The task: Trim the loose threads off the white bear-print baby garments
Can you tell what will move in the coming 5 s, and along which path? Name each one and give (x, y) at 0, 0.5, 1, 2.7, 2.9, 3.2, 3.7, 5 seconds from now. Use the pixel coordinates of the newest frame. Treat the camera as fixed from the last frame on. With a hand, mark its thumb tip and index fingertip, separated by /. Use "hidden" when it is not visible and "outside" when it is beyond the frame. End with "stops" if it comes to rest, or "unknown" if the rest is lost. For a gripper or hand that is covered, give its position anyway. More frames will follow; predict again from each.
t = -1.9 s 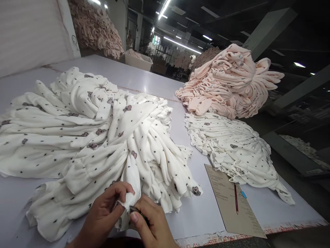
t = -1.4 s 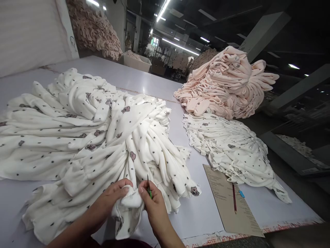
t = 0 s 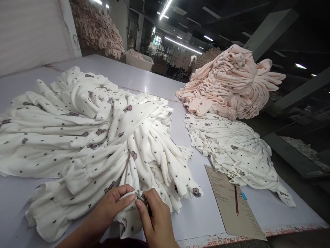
green-handled thread snips: (144, 201) (147, 205) (144, 205) (167, 210) (165, 204) (158, 220) (170, 195) (147, 209)
white bear-print baby garment: hidden hidden hidden (147, 183) (140, 187) (136, 179) (141, 189) (135, 181)
left hand: (137, 193)/(136, 201) (138, 196)/(135, 201) (140, 199)/(138, 204) (133, 210)/(137, 192) (128, 201)/(131, 191) (130, 211)/(141, 196) (135, 197)/(139, 199) (137, 195)/(138, 202)
right hand: (140, 201)/(138, 203) (141, 204)/(141, 205) (140, 207)/(139, 210) (160, 195)/(158, 180) (160, 201)/(157, 189) (141, 224)/(151, 202) (163, 187)/(161, 185) (139, 209)/(140, 208)

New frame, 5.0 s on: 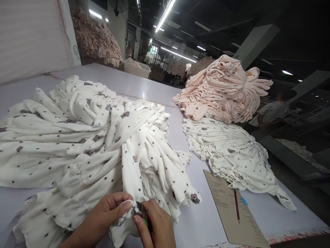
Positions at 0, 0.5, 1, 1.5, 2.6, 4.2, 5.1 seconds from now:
green-handled thread snips: (144, 216) (148, 217) (151, 210) (145, 220) (146, 223) (149, 216) (153, 189)
white bear-print baby garment: (131, 187) (133, 187) (133, 189) (131, 186) (131, 187) (100, 167) (100, 167)
white bear-print baby garment: hidden hidden hidden hidden hidden (119, 195) (134, 191)
left hand: (134, 202)/(134, 210) (138, 207)/(137, 209) (138, 211)/(136, 214) (129, 213)/(133, 214) (123, 213)/(129, 220) (103, 191)/(99, 205) (123, 211)/(125, 198)
right hand: (136, 217)/(137, 216) (141, 216)/(139, 219) (147, 210)/(142, 222) (139, 218)/(136, 228) (139, 221)/(139, 232) (129, 227)/(137, 205) (144, 183)/(140, 179)

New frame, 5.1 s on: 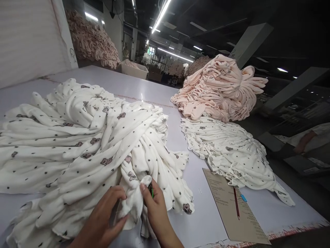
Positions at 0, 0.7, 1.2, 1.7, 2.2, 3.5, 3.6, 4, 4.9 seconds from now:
green-handled thread snips: (151, 189) (145, 222) (158, 196) (154, 203) (140, 209) (167, 209) (175, 208) (164, 222) (148, 207)
white bear-print baby garment: (132, 192) (130, 191) (130, 192) (129, 192) (128, 189) (101, 195) (85, 182) (92, 190) (92, 190)
white bear-print baby garment: hidden hidden hidden hidden hidden hidden hidden (142, 193) (123, 194)
left hand: (123, 212)/(124, 199) (130, 190)/(128, 200) (135, 204)/(139, 205) (132, 197)/(132, 203) (131, 199)/(130, 208) (86, 202)/(88, 208) (70, 188)/(75, 190) (137, 207)/(143, 190) (103, 216)/(111, 195)
right hand: (142, 183)/(139, 179) (130, 211)/(134, 205) (150, 188)/(152, 202) (147, 199)/(146, 199) (132, 209)/(132, 214) (162, 208)/(163, 219) (170, 207)/(171, 219) (151, 221)/(150, 214) (141, 206)/(139, 208)

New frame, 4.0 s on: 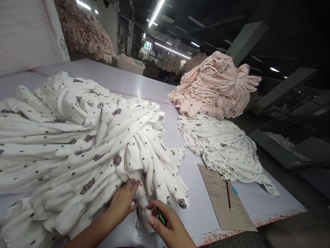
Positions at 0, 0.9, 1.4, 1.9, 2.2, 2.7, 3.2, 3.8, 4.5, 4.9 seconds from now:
green-handled thread snips: (160, 216) (144, 203) (140, 217) (129, 219) (134, 217) (133, 215) (143, 192) (143, 191) (134, 197) (131, 200)
white bear-print baby garment: (138, 189) (118, 191) (120, 187) (121, 184) (121, 185) (122, 185) (118, 192) (121, 187) (119, 188) (116, 188)
left hand: (133, 204)/(140, 186) (98, 214)/(106, 194) (112, 204)/(118, 203) (115, 209)/(121, 207) (119, 199)/(117, 198) (119, 204)/(121, 196) (120, 179)/(120, 187) (125, 187)/(127, 188) (124, 190)/(125, 195) (120, 175)/(121, 177)
right hand: (148, 216)/(146, 209) (138, 202)/(135, 205) (130, 220)/(134, 217) (120, 223)/(120, 221) (124, 219)/(126, 220) (118, 219)/(125, 213) (135, 190)/(137, 184) (139, 191)/(135, 198) (130, 195)/(129, 204) (125, 201)/(127, 205)

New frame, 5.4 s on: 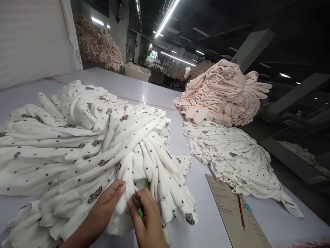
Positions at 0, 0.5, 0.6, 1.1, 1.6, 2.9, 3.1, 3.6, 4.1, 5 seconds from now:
green-handled thread snips: (139, 208) (138, 212) (137, 213) (136, 199) (174, 207) (171, 181) (170, 183) (149, 239) (161, 214) (166, 213)
white bear-print baby garment: (125, 196) (127, 195) (126, 195) (126, 197) (102, 199) hidden hidden hidden hidden hidden
white bear-print baby garment: hidden hidden hidden hidden (152, 212) (154, 201) (138, 205) (136, 206) (142, 197) (142, 196)
left hand: (129, 184)/(128, 187) (127, 185)/(128, 177) (126, 184)/(128, 176) (124, 182)/(125, 177) (107, 199)/(106, 192) (140, 207)/(151, 211) (132, 208)/(136, 208) (135, 196)/(134, 191) (141, 210)/(139, 216) (149, 208)/(148, 207)

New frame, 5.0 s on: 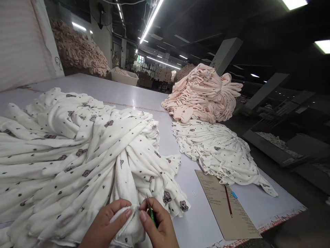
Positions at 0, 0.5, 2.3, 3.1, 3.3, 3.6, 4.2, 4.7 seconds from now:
green-handled thread snips: (151, 212) (143, 218) (162, 222) (156, 205) (162, 222) (151, 216) (143, 227) (140, 227)
left hand: (133, 209)/(134, 210) (132, 207)/(132, 208) (110, 234)/(115, 221) (125, 207)/(125, 209) (127, 208)/(126, 209) (132, 222)/(131, 227) (132, 219)/(129, 222) (132, 227)/(132, 232)
right hand: (143, 210)/(142, 217) (135, 217)/(138, 227) (155, 219)/(154, 225) (150, 200)/(146, 203) (148, 213)/(148, 211) (139, 212)/(140, 227) (134, 228)/(134, 229) (136, 227)/(137, 240)

